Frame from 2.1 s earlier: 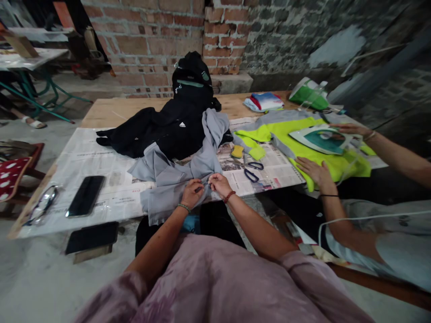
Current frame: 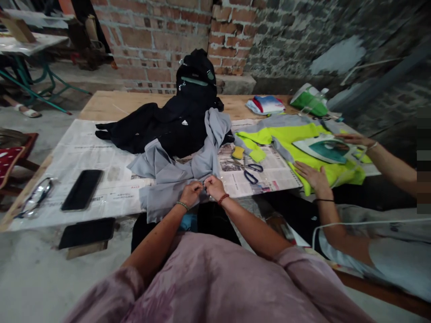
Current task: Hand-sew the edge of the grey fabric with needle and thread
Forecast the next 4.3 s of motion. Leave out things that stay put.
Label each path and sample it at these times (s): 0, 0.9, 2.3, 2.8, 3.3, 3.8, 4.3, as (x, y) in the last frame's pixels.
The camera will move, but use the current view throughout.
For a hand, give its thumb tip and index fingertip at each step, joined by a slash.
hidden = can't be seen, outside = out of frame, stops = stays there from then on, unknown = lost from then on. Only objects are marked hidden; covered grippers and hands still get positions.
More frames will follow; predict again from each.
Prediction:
sewing needle with thread: (204, 184) (203, 178) hidden hidden (230, 144) (215, 177) (226, 174)
left hand: (201, 189)/(203, 191) (203, 189)/(204, 183) (203, 188)/(205, 189) (203, 188)/(205, 188) (202, 192)/(206, 183) (201, 190)/(206, 186) (199, 189)/(201, 188)
right hand: (206, 182)/(206, 182) (206, 173)/(207, 172) unknown

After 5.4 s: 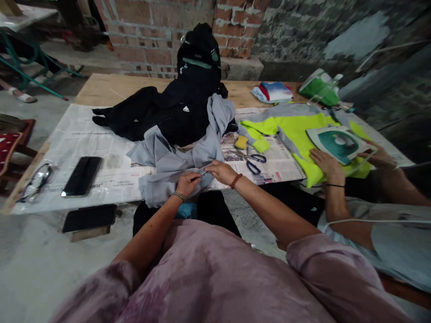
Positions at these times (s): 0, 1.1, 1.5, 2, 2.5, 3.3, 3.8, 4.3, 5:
sewing needle with thread: (205, 170) (202, 171) (202, 169) (202, 170) (202, 172) (202, 171) (207, 161) (207, 187) (204, 184)
right hand: (210, 171)/(204, 171) (208, 173)/(202, 174) (203, 170)/(201, 171) (202, 171)/(204, 176) (201, 174)/(202, 178) (201, 172)/(202, 176) (210, 165)/(205, 163) (209, 187)/(207, 187) (204, 187)/(205, 191)

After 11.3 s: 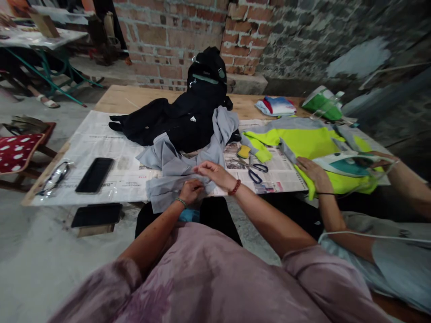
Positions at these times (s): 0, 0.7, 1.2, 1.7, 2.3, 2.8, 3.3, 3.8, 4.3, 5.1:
grey fabric garment: (189, 167) (189, 167) (189, 167) (189, 166) (191, 164) (196, 162) (196, 165) (194, 163) (194, 165) (195, 159)
sewing needle with thread: (195, 169) (269, 80) hidden hidden (215, 177) (225, 178) stops
left hand: (202, 188)/(204, 188) (202, 188)/(203, 188) (203, 187)/(203, 189) (203, 189)/(203, 187) (204, 189)/(205, 187) (198, 188)/(200, 188) (177, 185)/(179, 183) unknown
right hand: (199, 170)/(200, 172) (275, 84)/(269, 83) unknown

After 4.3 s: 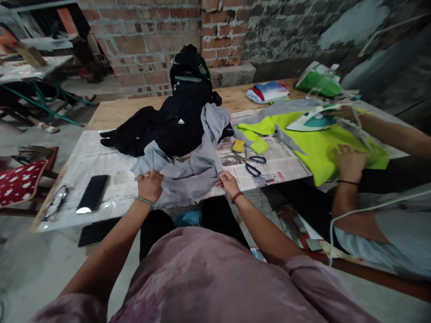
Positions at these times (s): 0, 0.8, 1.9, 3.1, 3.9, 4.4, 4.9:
sewing needle with thread: (220, 175) (219, 176) (219, 177) hidden hidden (211, 193) (205, 191)
left hand: (159, 183)/(165, 181) (202, 183)/(204, 183) (205, 190)/(206, 190) (201, 186)/(204, 185) stops

